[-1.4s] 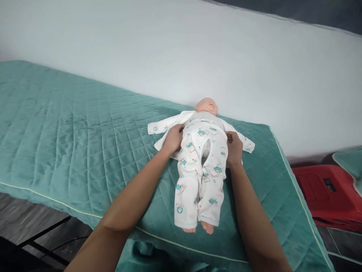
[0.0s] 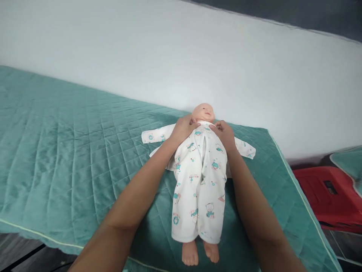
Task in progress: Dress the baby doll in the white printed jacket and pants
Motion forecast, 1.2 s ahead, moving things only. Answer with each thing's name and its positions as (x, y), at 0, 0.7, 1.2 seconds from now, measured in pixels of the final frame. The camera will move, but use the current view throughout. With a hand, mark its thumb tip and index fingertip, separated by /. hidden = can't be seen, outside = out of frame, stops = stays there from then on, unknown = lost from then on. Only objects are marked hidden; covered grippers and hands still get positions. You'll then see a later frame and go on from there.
left hand: (198, 124)/(195, 126) (185, 133)/(186, 137) (184, 123)/(184, 126)
right hand: (211, 126)/(214, 129) (217, 136)/(217, 141) (221, 127)/(223, 136)

